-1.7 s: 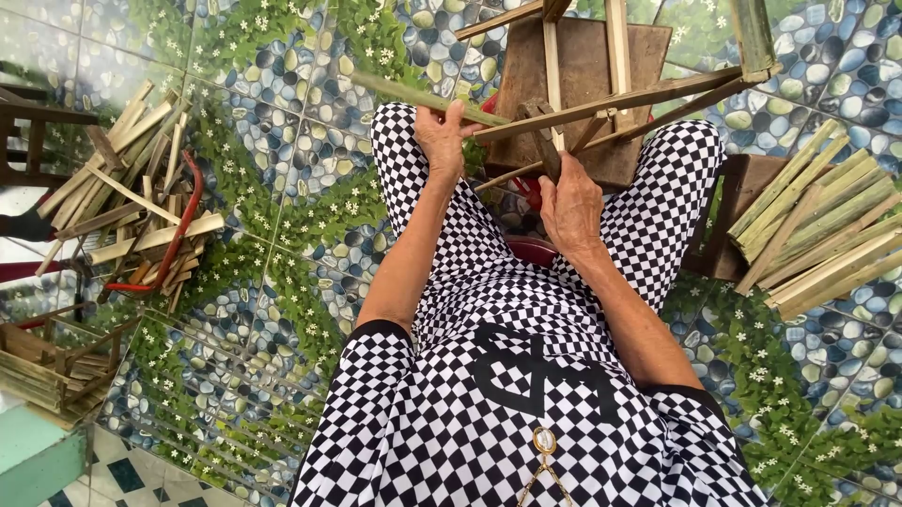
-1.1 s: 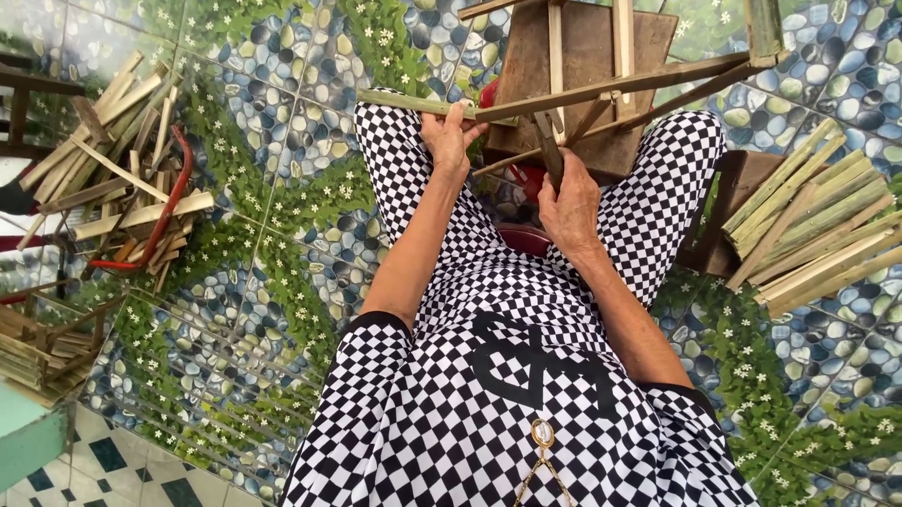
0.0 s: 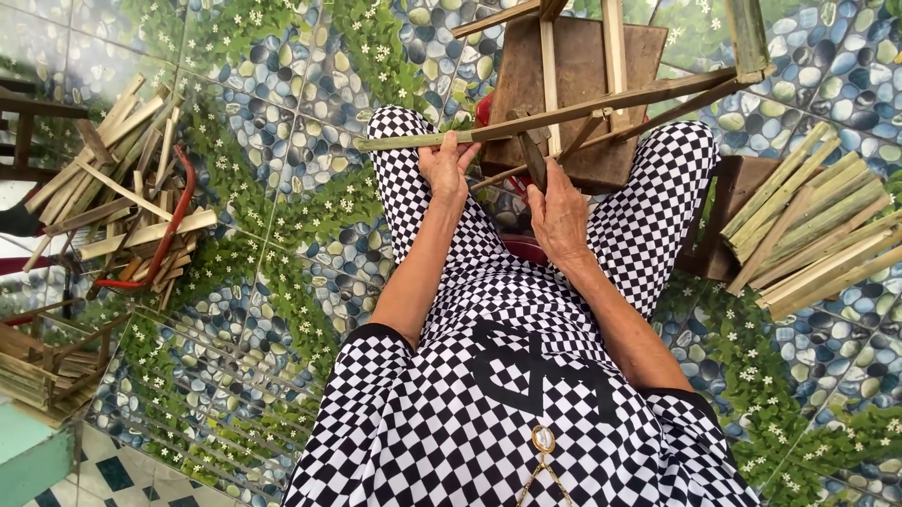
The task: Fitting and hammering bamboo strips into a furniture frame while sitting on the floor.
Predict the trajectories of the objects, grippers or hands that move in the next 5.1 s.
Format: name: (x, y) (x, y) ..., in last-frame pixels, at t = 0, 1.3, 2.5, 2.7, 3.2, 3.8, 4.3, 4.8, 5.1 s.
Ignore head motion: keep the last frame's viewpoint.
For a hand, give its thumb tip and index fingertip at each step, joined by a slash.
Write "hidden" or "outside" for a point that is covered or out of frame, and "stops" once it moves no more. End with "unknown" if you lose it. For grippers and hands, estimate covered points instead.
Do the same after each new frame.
left hand: (449, 130)/(441, 134) (494, 134)/(490, 138) (489, 140)/(501, 144) stops

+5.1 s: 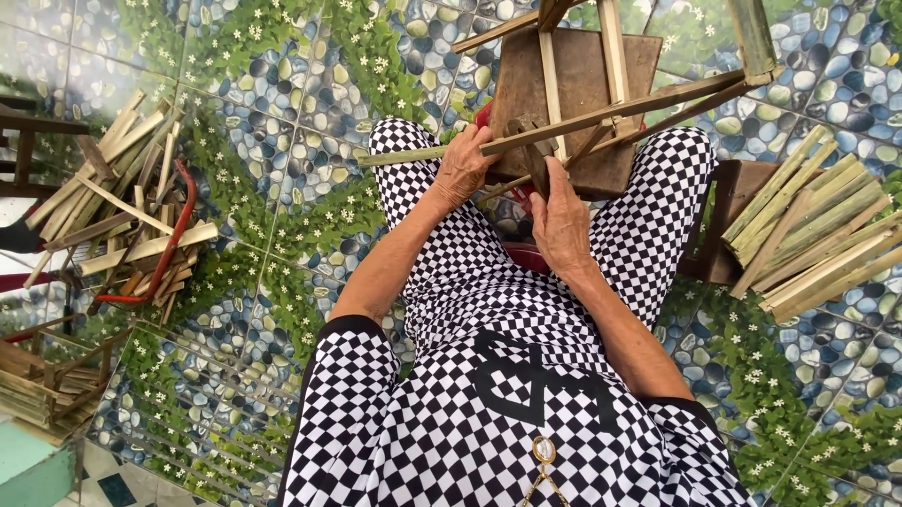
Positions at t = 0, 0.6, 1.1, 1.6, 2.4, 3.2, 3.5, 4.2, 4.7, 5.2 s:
claw hammer: (541, 182) (542, 177) (539, 182) (548, 193) (573, 164) (570, 175) (575, 188) (539, 182) stops
bamboo furniture frame: (616, 68) (616, 68) (616, 68) (616, 68) (616, 68) (619, 93) stops
right hand: (534, 192)/(548, 154) (535, 189)/(550, 151) (533, 194)/(546, 158) (539, 201)/(553, 165) (556, 162)/(578, 132) (556, 180)/(585, 166) (562, 195)/(601, 165) (534, 192)/(546, 155) stops

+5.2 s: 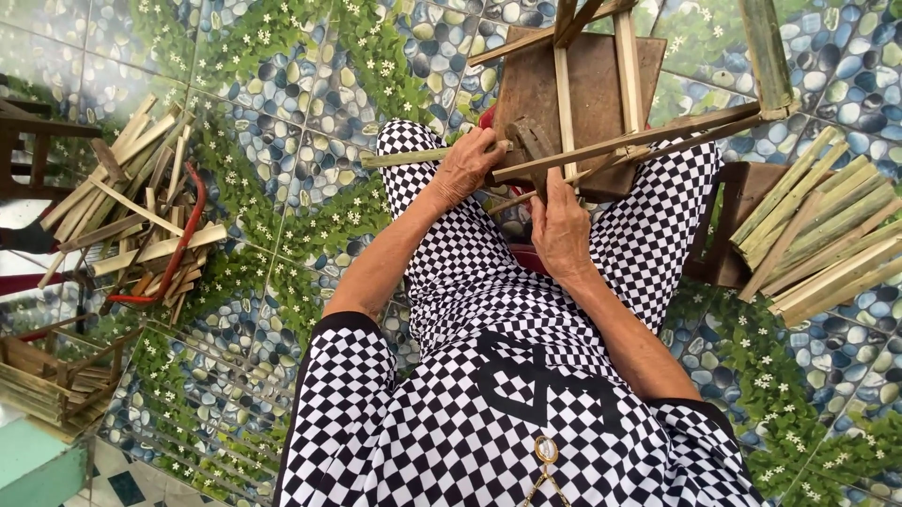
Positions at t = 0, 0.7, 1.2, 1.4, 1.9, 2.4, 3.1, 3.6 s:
green bamboo strip: (437, 154) (435, 154) (437, 156) (436, 161) (440, 164) (447, 165) (459, 170) (459, 170)
claw hammer: (544, 186) (546, 187) (588, 233) (601, 243) (605, 260) (602, 264) (617, 272) (630, 272)
left hand: (495, 153)/(499, 153) (495, 151)/(498, 155) (495, 153)/(497, 153) (498, 155)/(500, 150) (505, 154)/(512, 148) (507, 162)/(513, 155) (500, 141)/(509, 135) (549, 125)/(569, 116)
right hand: (534, 198)/(550, 161) (537, 199)/(552, 162) (576, 233)/(582, 208) (590, 243)/(597, 220) (593, 263)/(599, 239) (591, 268)/(598, 244) (602, 278)/(616, 254) (620, 276)/(633, 249)

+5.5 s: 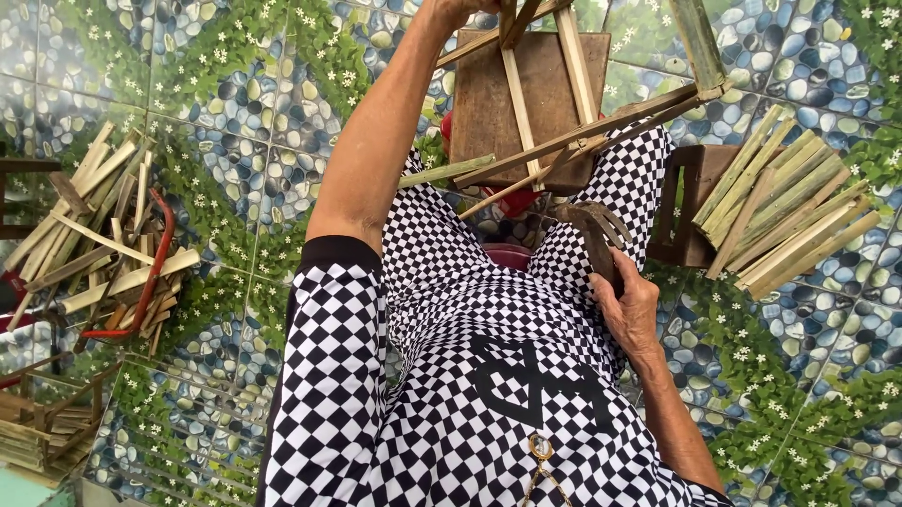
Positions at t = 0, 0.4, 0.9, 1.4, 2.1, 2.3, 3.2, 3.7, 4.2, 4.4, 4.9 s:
green bamboo strip: (426, 176) (426, 176) (426, 176) (426, 176) (426, 176) (426, 176) (426, 176) (426, 176) (426, 176) (415, 173) (433, 148)
claw hammer: (606, 269) (608, 267) (610, 267) (611, 261) (611, 257) (613, 260) (605, 269) (600, 267) (595, 260) (587, 251) (588, 231)
bamboo furniture frame: hidden hidden hidden (171, 78) (229, 220) (281, 224) (326, 231) (338, 234) (324, 233) stops
right hand: (594, 274)/(608, 250) (595, 273)/(610, 249) (598, 272)/(612, 247) (599, 266)/(612, 240) (599, 258)/(610, 236) (601, 263)/(612, 241) (591, 269)/(605, 247) (587, 267)/(602, 245) (582, 263)/(595, 238) (572, 253)/(585, 227) (576, 241)/(590, 207)

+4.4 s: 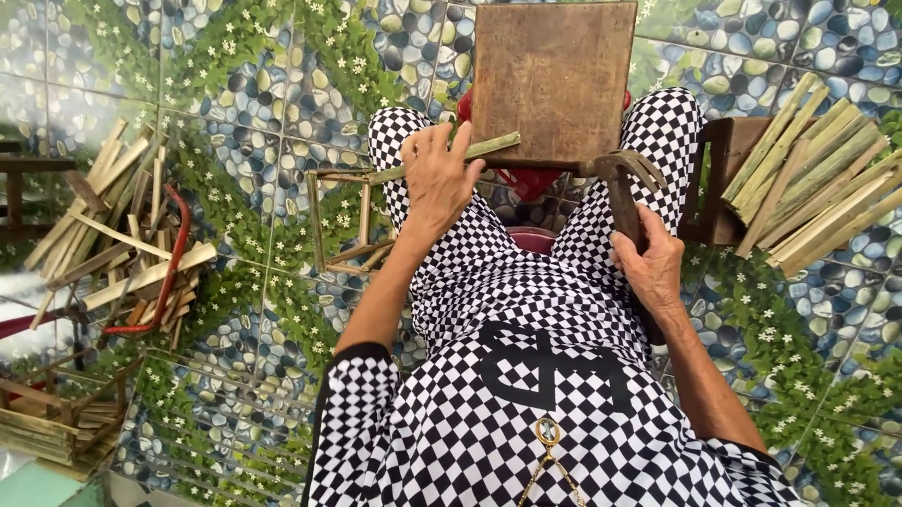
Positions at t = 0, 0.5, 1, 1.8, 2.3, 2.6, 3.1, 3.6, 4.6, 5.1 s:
green bamboo strip: (444, 158) (458, 132) (462, 97) (464, 102) stops
claw hammer: (630, 231) (633, 210) (587, 123) (565, 125) (563, 130) (568, 127) (569, 124) (571, 120) (574, 125) (575, 116)
left hand: (474, 160)/(459, 128) (477, 131)/(470, 116) (477, 95)/(474, 92) (473, 94)/(477, 99) (477, 101)/(475, 95) (470, 102)/(461, 111) (472, 101)/(462, 112) (469, 103)/(460, 112) (469, 106)/(462, 115) (475, 112)/(470, 114)
right hand: (614, 234)/(627, 206) (620, 220)/(635, 184) (584, 130)/(591, 90) (564, 135)/(572, 90) (562, 140)/(571, 97) (565, 137)/(574, 93) (569, 137)/(575, 89) (574, 136)/(579, 86) (572, 132)/(581, 87) (574, 127)/(576, 83)

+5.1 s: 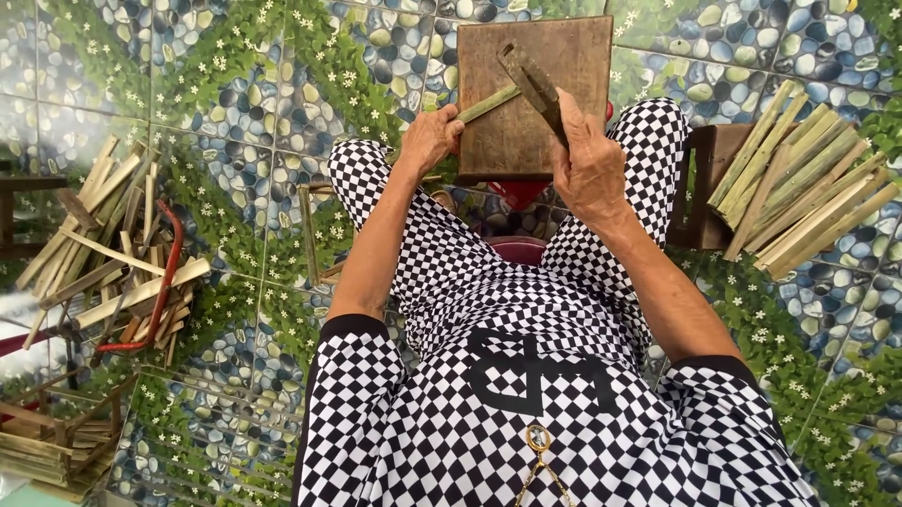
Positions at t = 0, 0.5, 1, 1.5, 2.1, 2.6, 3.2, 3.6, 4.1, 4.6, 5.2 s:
claw hammer: (560, 127) (576, 121) (574, 125) (567, 123) (572, 125) (592, 143) (579, 141) (556, 132) (572, 134) (589, 133) (560, 136)
left hand: (463, 123)/(458, 125) (463, 123)/(457, 124) (461, 121)/(455, 129) (462, 117)/(454, 130) (466, 122)/(466, 133) (458, 111)/(455, 139) (461, 118)/(448, 130) (461, 123)/(450, 133) (461, 116)/(447, 134) (454, 104)/(446, 136) (460, 124)/(446, 136)
right hand: (559, 137)/(560, 95) (567, 133)/(569, 91) (579, 133)/(574, 93) (567, 133)/(567, 87) (563, 138)/(569, 97) (581, 148)/(582, 119) (577, 149)/(579, 113) (552, 142)/(560, 101) (567, 145)/(572, 107) (579, 141)/(594, 102) (556, 145)/(561, 103)

